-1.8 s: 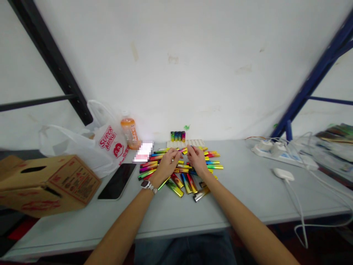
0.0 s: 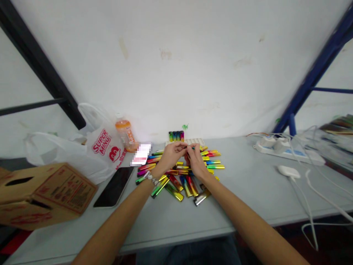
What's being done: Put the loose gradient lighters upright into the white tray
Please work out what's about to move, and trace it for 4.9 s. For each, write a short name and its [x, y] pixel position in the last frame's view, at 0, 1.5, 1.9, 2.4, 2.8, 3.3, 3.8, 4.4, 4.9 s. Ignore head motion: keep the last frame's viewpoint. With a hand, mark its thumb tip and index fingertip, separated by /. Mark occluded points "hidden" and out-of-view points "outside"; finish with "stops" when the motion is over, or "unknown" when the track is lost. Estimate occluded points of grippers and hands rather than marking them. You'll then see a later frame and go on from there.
red-gold gradient lighter: [185, 147] [186, 135] stops
blue-gold gradient lighter: hidden [195, 146] [194, 146] [193, 139] [191, 145] [181, 150] [177, 157] [175, 158] [179, 158]
left hand: [190, 149]/[189, 147] [187, 132]/[188, 133] [186, 133]/[187, 132] [185, 133]/[190, 129] [178, 142]/[182, 143] [185, 150]/[187, 151] [184, 153]/[183, 164] [183, 153]/[182, 162] [176, 150]/[185, 155]

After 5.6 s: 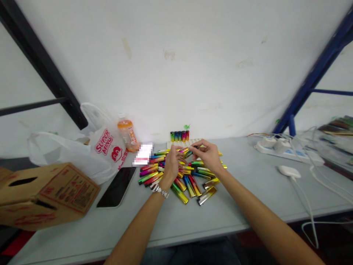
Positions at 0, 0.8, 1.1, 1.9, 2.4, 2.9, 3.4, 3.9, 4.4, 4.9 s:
blue-gold gradient lighter: [189, 153] [191, 135] stops
silver-gold gradient lighter: hidden hidden hidden [188, 152] [185, 151] [180, 149] [179, 152] [177, 156] [183, 154] [193, 147]
left hand: [174, 145]/[185, 151] [183, 150]/[185, 157] [183, 151]/[184, 158] [176, 150]/[179, 156] [176, 150]/[178, 157] [181, 149]/[179, 152] unknown
right hand: [190, 148]/[191, 147] [190, 133]/[192, 133] [190, 131]/[190, 132] [191, 152]/[187, 147] [189, 154]/[186, 152] [185, 150]/[189, 152] [189, 148]/[189, 157] [189, 151]/[187, 161] [186, 152]/[186, 159] [190, 148]/[192, 146]

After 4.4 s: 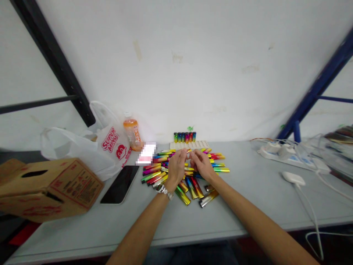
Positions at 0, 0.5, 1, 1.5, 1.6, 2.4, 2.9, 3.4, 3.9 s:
silver-gold gradient lighter: [187, 155] [197, 149] [202, 137] [198, 137] stops
green-gold gradient lighter: hidden hidden hidden hidden hidden [202, 153] [199, 155] [188, 153] [189, 155]
left hand: [186, 150]/[187, 160] [193, 155]/[194, 146] [198, 159]/[198, 158] [198, 159]/[198, 159] [197, 158]/[197, 158] [190, 149]/[195, 154] [189, 147]/[192, 151] unknown
right hand: [190, 153]/[189, 160] [194, 150]/[196, 147] [202, 137]/[203, 135] [200, 135]/[199, 134] [200, 135]/[199, 134] [201, 143]/[199, 134] [196, 165]/[196, 162] [188, 156]/[183, 155] [197, 156]/[195, 151]

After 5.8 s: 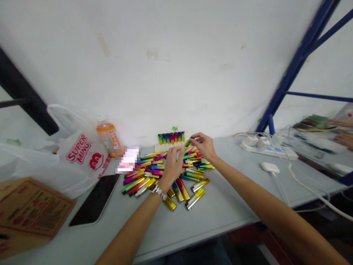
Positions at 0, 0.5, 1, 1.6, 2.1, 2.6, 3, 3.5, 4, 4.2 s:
gold metallic lighter: hidden hidden hidden hidden [190, 160] [187, 156] [179, 155] [175, 159] stops
left hand: [182, 150]/[184, 152] [183, 163]/[185, 164] [180, 168]/[180, 165] [182, 166]/[181, 164] [182, 166]/[178, 166] [184, 158]/[182, 156] [181, 152]/[182, 156] [182, 154]/[177, 167] [180, 153]/[176, 166] [179, 155]/[176, 165]
right hand: [190, 140]/[191, 139] [188, 135]/[186, 135] [188, 134]/[185, 132] [186, 150]/[183, 147] [186, 160]/[188, 158] [183, 157]/[183, 157] [182, 154]/[183, 154] [183, 154]/[184, 160] [181, 155]/[184, 164] [182, 155]/[184, 164]

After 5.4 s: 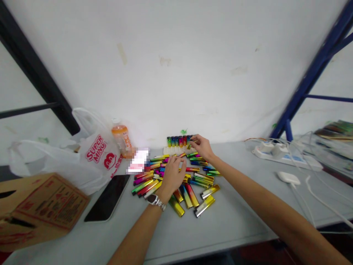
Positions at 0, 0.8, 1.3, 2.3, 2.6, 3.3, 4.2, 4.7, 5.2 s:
red-gold gradient lighter: [192, 169] [189, 170] [188, 160] [177, 163] [177, 164] [185, 162] [188, 141] stops
left hand: [185, 162]/[187, 163] [188, 171]/[186, 167] [190, 164]/[189, 163] [182, 158]/[181, 167] [183, 158]/[183, 169] [183, 160]/[188, 160] [187, 173]/[186, 171] [188, 175]/[186, 174] [188, 177]/[187, 175]
right hand: [190, 143]/[191, 141] [187, 143]/[184, 136] [189, 150]/[188, 149] [184, 157]/[186, 168] [186, 156]/[187, 168] [182, 158]/[184, 161] [189, 141]/[188, 141] [193, 139]/[191, 140] [194, 139]/[190, 139]

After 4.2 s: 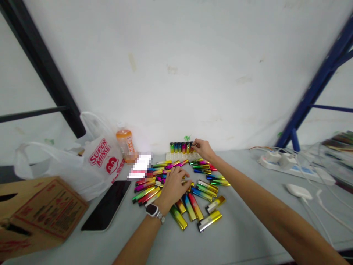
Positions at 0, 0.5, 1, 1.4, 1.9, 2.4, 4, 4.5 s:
silver-gold gradient lighter: hidden hidden [187, 183] [188, 183] [187, 182] [184, 161] [186, 170] [185, 172]
left hand: [191, 181]/[190, 179] [192, 184]/[190, 182] [192, 186]/[190, 183] [192, 186]/[191, 183] [192, 185]/[188, 180] [185, 164]/[186, 167] [183, 164]/[185, 180] [182, 165]/[185, 177]
right hand: [193, 147]/[192, 148] [197, 145]/[195, 146] [198, 146]/[194, 145] [196, 145]/[192, 146] [194, 151]/[190, 143] [190, 162]/[187, 164] [191, 164]/[186, 171] [191, 166]/[185, 174]

